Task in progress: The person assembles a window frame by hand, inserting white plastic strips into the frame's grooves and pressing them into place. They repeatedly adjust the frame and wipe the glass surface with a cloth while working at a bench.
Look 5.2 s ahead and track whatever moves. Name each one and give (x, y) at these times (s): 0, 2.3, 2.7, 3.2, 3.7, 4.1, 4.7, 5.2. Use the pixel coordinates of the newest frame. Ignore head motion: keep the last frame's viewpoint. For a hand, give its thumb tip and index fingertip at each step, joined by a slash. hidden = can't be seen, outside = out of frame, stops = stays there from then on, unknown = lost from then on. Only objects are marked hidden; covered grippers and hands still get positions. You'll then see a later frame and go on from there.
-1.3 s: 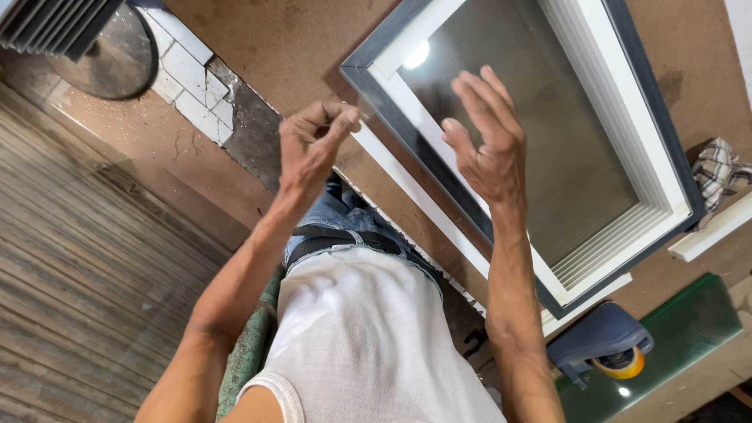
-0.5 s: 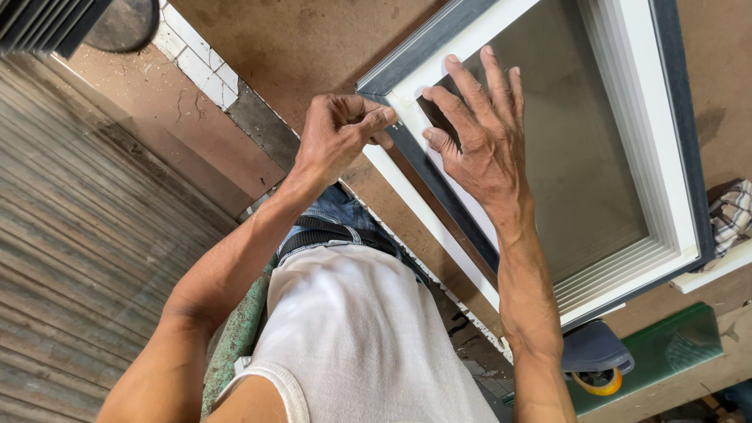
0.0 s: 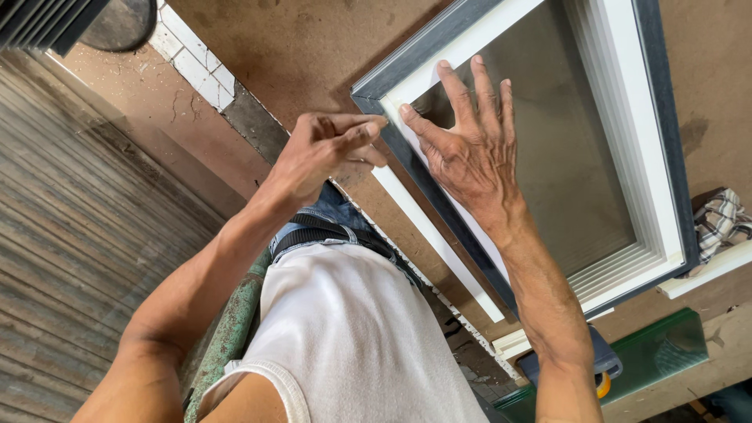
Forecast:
dark grey rectangular frame: hidden hidden hidden hidden (550, 134) (547, 140) (541, 135) (536, 142)
left hand: (369, 126)/(369, 119) (543, 255)/(534, 226) (554, 227)/(548, 201) (525, 170)/(517, 147) (511, 223)/(513, 202) (459, 226)/(493, 236) (388, 71)/(380, 21) (454, 174)/(469, 138)
right hand: (414, 137)/(397, 114) outside (532, 404)/(538, 408) outside outside/(693, 403) (572, 328)/(589, 329) (526, 316)/(550, 322) (545, 395)/(561, 401)

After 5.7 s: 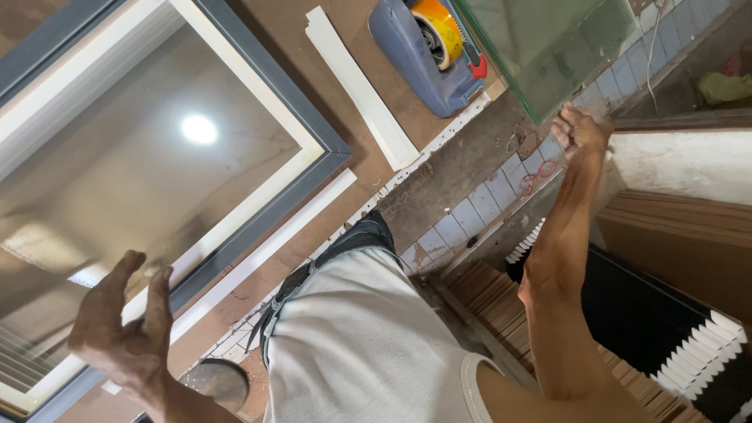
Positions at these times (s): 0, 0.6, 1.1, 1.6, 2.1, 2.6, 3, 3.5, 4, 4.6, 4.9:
dark grey rectangular frame: (135, 188) (135, 188) (135, 188) (135, 188) (135, 188) (123, 183) (119, 183) (99, 183) (100, 193) (124, 194) (121, 200)
clear glass pane: (546, 41) outside outside (224, 15) (66, 235) (75, 225) (78, 214) (70, 198) (80, 203) (97, 195) (97, 195)
left hand: (160, 271)/(134, 259) (248, 224)/(239, 211) (170, 226)/(146, 202) outside outside (2, 345)/outside outside outside outside outside/(34, 400) (10, 398)/(34, 401)
right hand: (570, 98)/(570, 103) (607, 93)/(600, 95) (740, 93)/(708, 121) (439, 48)/(442, 76) (272, 121)/(265, 87) (265, 128)/(259, 94) (256, 118)/(261, 82) (267, 109)/(260, 71) (285, 157)/(269, 124) (325, 175)/(329, 133) (313, 174)/(313, 140)

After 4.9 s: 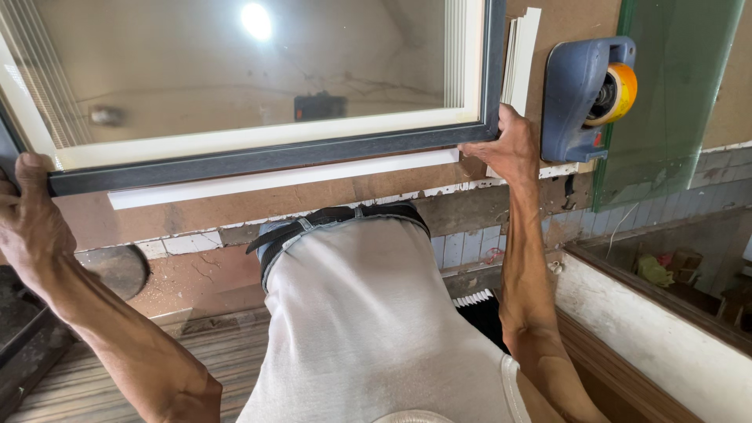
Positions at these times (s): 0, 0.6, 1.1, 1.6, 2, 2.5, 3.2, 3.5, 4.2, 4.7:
dark grey rectangular frame: (253, 53) (257, 44) (242, 7) (233, 23) (260, 43) (239, 43) (250, 41) (247, 41) (243, 52) (245, 51)
checked cloth: hidden hidden outside outside outside (28, 39) (431, 64) hidden hidden hidden
left hand: (39, 176)/(51, 194) (43, 166)/(24, 151) (12, 127)/outside outside outside outside/(3, 78) outside outside outside/(18, 173) outside/(1, 147)
right hand: (459, 145)/(480, 118) (462, 147)/(483, 120) outside unknown

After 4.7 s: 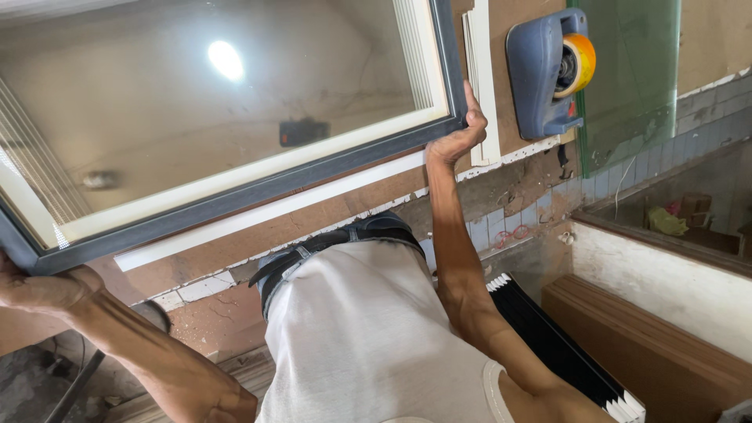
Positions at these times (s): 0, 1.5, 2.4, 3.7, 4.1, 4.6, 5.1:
dark grey rectangular frame: (217, 94) (197, 91) stops
long white plastic strip: hidden hidden (322, 187) (273, 211) (242, 243) (101, 12) outside
left hand: outside/(13, 232) (85, 200)/(56, 183) (335, 157)/(336, 145) (269, 216)/(265, 215) (172, 273)/(165, 262) outside outside
right hand: (476, 113)/(464, 79) (573, 23)/(577, 7) (555, 61)/(562, 48) (422, 168)/(426, 162) (448, 152)/(450, 144) outside outside

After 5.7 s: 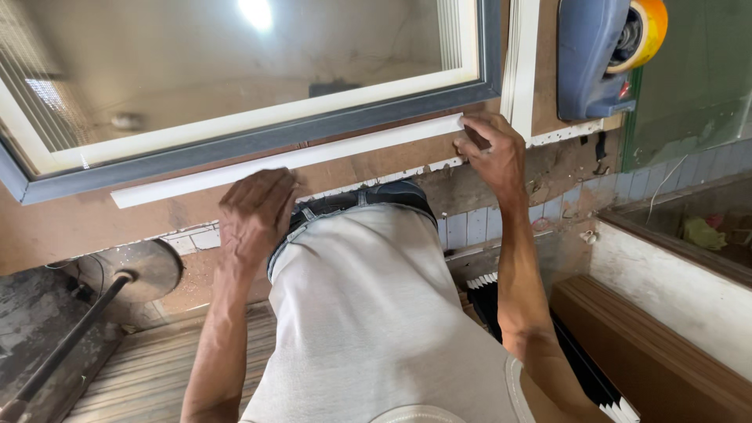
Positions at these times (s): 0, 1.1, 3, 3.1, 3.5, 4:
long white plastic strip: (291, 160) (288, 157) hidden (251, 114) stops
short white plastic strip: hidden hidden (516, 54) (519, 52) (524, 40) (551, 18)
left hand: (292, 182)/(288, 174) (281, 169)/(276, 157) unknown
right hand: (460, 139)/(466, 118) (451, 135)/(456, 118) (518, 95)/(534, 82) (511, 102)/(533, 91) (515, 92)/(535, 85) (550, 91)/(551, 89)

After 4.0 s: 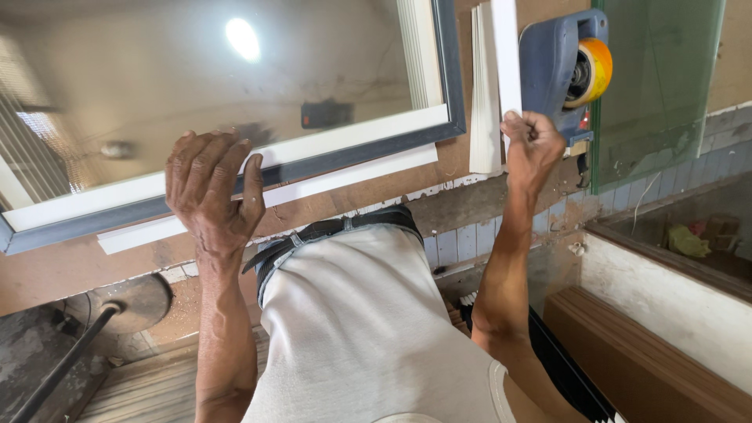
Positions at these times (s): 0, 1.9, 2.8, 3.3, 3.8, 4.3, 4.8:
short white plastic strip: (506, 47) outside stops
piece of clear tape: hidden (573, 113) (575, 140) (602, 78) outside outside outside
left hand: (256, 154)/(251, 145) (446, 23)/outside (489, 149)/(485, 118) (513, 112)/(513, 81) outside outside outside
right hand: (512, 115)/(513, 113) (572, 123)/(569, 119) (571, 145)/(572, 136) (631, 106)/(581, 83) outside outside outside

